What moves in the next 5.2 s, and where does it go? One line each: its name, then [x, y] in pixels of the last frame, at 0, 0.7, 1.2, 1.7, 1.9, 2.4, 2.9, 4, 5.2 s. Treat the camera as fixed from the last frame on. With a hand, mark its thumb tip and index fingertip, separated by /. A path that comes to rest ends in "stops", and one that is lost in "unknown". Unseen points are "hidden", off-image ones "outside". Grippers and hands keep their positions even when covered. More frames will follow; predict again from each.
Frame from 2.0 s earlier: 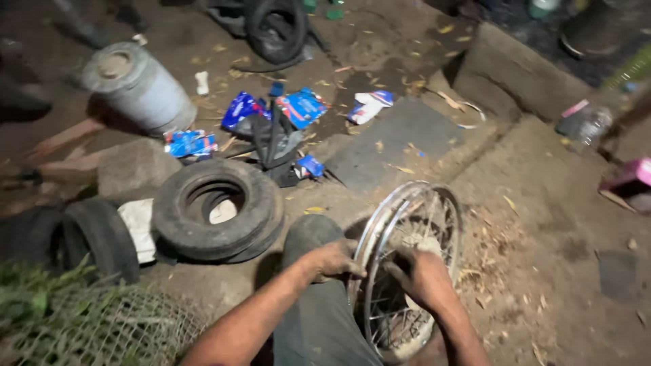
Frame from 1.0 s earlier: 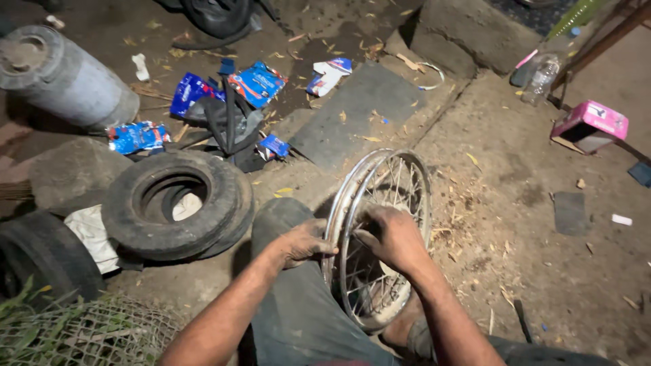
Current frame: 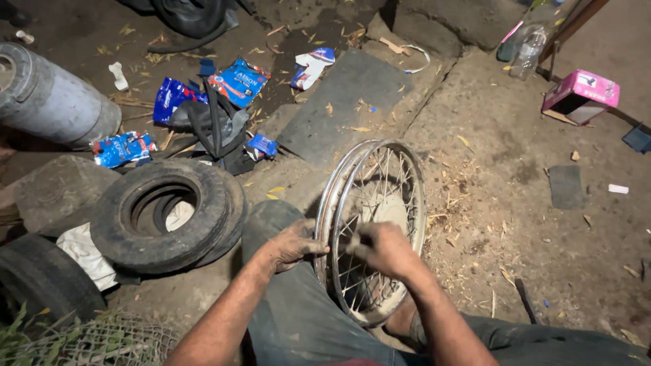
small metal spoke wrench: hidden hidden hidden hidden hidden [345, 238] [345, 247] [347, 257] [353, 242]
right hand: [353, 251]/[358, 244] [338, 268]/[346, 258] [342, 261]/[345, 249] [347, 227]/[354, 214] [350, 237]/[358, 227] [348, 250]/[355, 241] [347, 259]/[349, 251] [344, 265]/[345, 254] [352, 251]/[357, 241]

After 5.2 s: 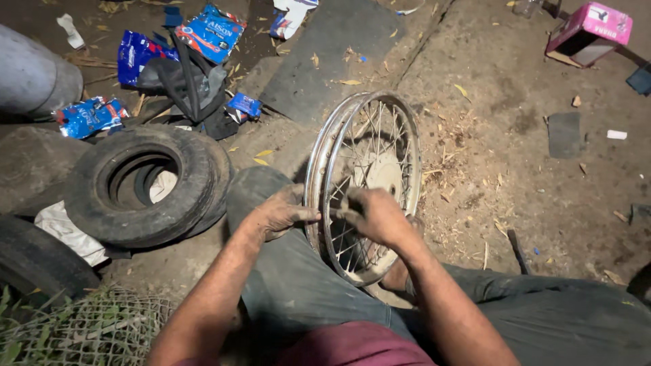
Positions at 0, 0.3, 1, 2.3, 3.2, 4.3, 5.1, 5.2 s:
small metal spoke wrench: [344, 205] [340, 211] [335, 177] hidden [328, 205] [346, 222] hidden hidden
left hand: [319, 217]/[325, 200] [316, 216]/[318, 193] [317, 220]/[328, 197] [303, 216]/[309, 203] [302, 215]/[312, 203] [314, 218]/[323, 201] stops
right hand: [343, 215]/[349, 204] [337, 221]/[345, 217] [337, 190]/[341, 169] [327, 235]/[332, 224] [340, 223]/[340, 215] [343, 229]/[344, 212] [336, 190]/[341, 169] [337, 209]/[341, 197]

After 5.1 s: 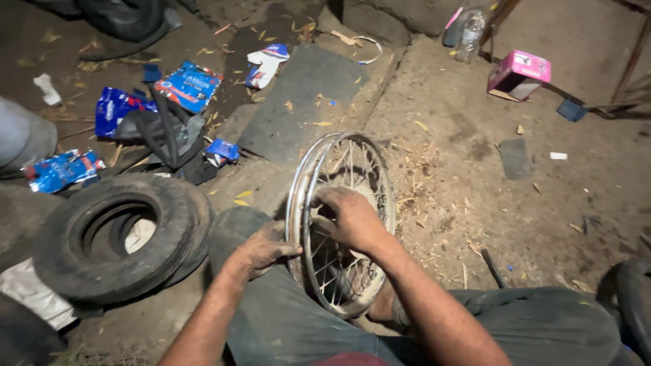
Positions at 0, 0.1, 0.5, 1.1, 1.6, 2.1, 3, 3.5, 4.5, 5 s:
spoked metal wheel rim: [341, 225] [340, 224] [339, 223] [337, 220] [336, 220] [336, 219] [336, 212] [338, 212] [350, 216] [400, 217]
small metal spoke wrench: hidden hidden hidden hidden hidden hidden [333, 240] [322, 230] [347, 220] [451, 212]
left hand: [300, 252]/[309, 229] [300, 250]/[307, 231] [301, 251]/[306, 232] [301, 251]/[308, 234] [300, 251]/[307, 233] [299, 251]/[307, 234] [312, 243]/[317, 226] [312, 244]/[316, 229] [334, 247]/[332, 226] [421, 245]/[410, 224]
right hand: [318, 223]/[321, 203] [321, 240]/[324, 229] [321, 233]/[326, 221] [322, 230]/[324, 210] [323, 247]/[327, 233] [316, 266]/[317, 251] [335, 247]/[341, 235] [328, 224]/[331, 217] [359, 221]/[362, 216] [445, 220]/[446, 209]

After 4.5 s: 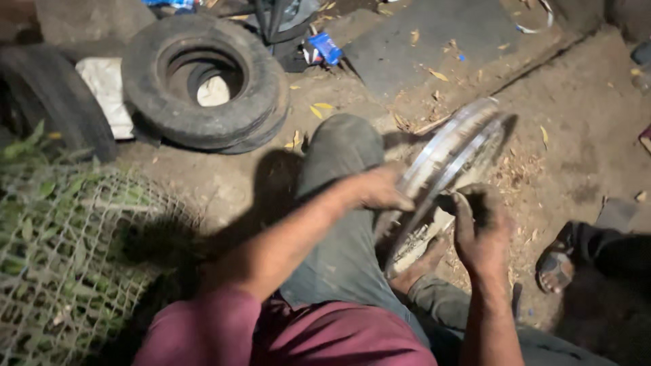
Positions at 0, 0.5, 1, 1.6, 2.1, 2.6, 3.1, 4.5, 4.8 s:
spoked metal wheel rim: [444, 189] [498, 220] [472, 207] [446, 211] [463, 218] [456, 217] [449, 217] [444, 199] [453, 201]
small metal spoke wrench: [449, 194] [562, 247] hidden hidden [477, 222] hidden hidden hidden hidden
left hand: [411, 209]/[416, 188] [507, 260]/[500, 232] [511, 226]/[507, 204] [427, 221]/[430, 206] [432, 229]/[434, 215] [429, 227]/[432, 216] [417, 211]/[422, 205] [399, 197]/[405, 195] [404, 200]/[411, 196]
right hand: [463, 201]/[467, 199] [547, 250]/[557, 241] [485, 221]/[482, 220] [463, 219]/[471, 203] [469, 228]/[476, 228] [433, 246]/[437, 237] [450, 211]/[464, 195] [408, 223]/[416, 214] [432, 206]/[446, 194]

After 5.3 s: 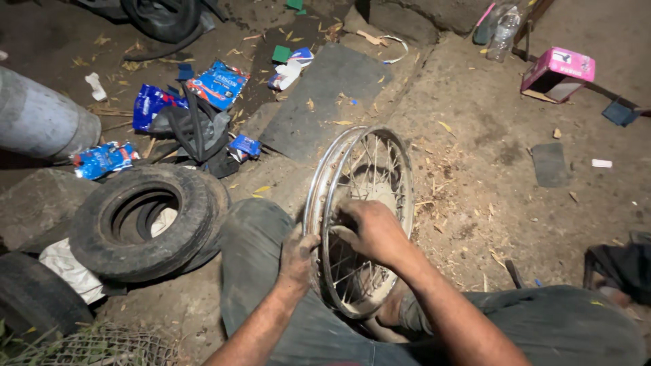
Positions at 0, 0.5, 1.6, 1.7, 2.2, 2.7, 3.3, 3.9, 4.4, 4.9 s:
spoked metal wheel rim: [359, 221] [356, 220] [353, 205] [353, 206] [358, 206] [343, 203] [342, 204] [345, 204] [352, 204] [346, 203]
small metal spoke wrench: hidden hidden [315, 231] [319, 228] [319, 225] [313, 224] [307, 222] [303, 227] [309, 224] [307, 224]
left hand: [314, 238]/[324, 232] [312, 238]/[322, 233] [280, 225]/[292, 227] [282, 226]/[296, 228] [292, 231]/[303, 224] [286, 243]/[284, 239] [284, 242]/[279, 229] [289, 238]/[289, 226] [290, 226]/[298, 221] [288, 239]/[290, 226]
right hand: [341, 233]/[345, 218] [334, 254]/[338, 241] [332, 250]/[325, 237] [336, 249]/[332, 235] [319, 227]/[325, 216] [320, 255]/[318, 252] [322, 247]/[320, 245] [321, 246]/[319, 244] [317, 229]/[313, 216] [322, 243]/[320, 239]

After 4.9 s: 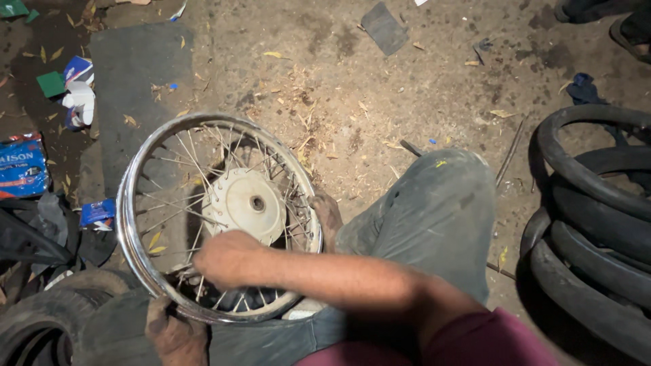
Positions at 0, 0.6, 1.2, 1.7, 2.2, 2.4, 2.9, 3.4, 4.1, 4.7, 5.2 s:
small metal spoke wrench: [187, 274] [187, 272] [203, 268] [213, 306] [218, 306] [217, 305] [215, 302] [214, 305] [215, 306] [221, 272] [214, 301]
left hand: [188, 296]/[179, 283] [162, 290]/[178, 274] [160, 287]/[179, 277] [158, 284]/[182, 272] [171, 284]/[178, 273] [166, 284]/[184, 274] [162, 280]/[186, 273] stops
right hand: [218, 279]/[215, 274] [212, 272]/[208, 267] [233, 271]/[224, 263] [224, 294]/[207, 289] [223, 298]/[209, 293] [220, 298]/[203, 293] [221, 296]/[205, 287] [219, 297]/[209, 291] [220, 295]/[209, 291] [229, 273]/[211, 255] [221, 293]/[204, 290]

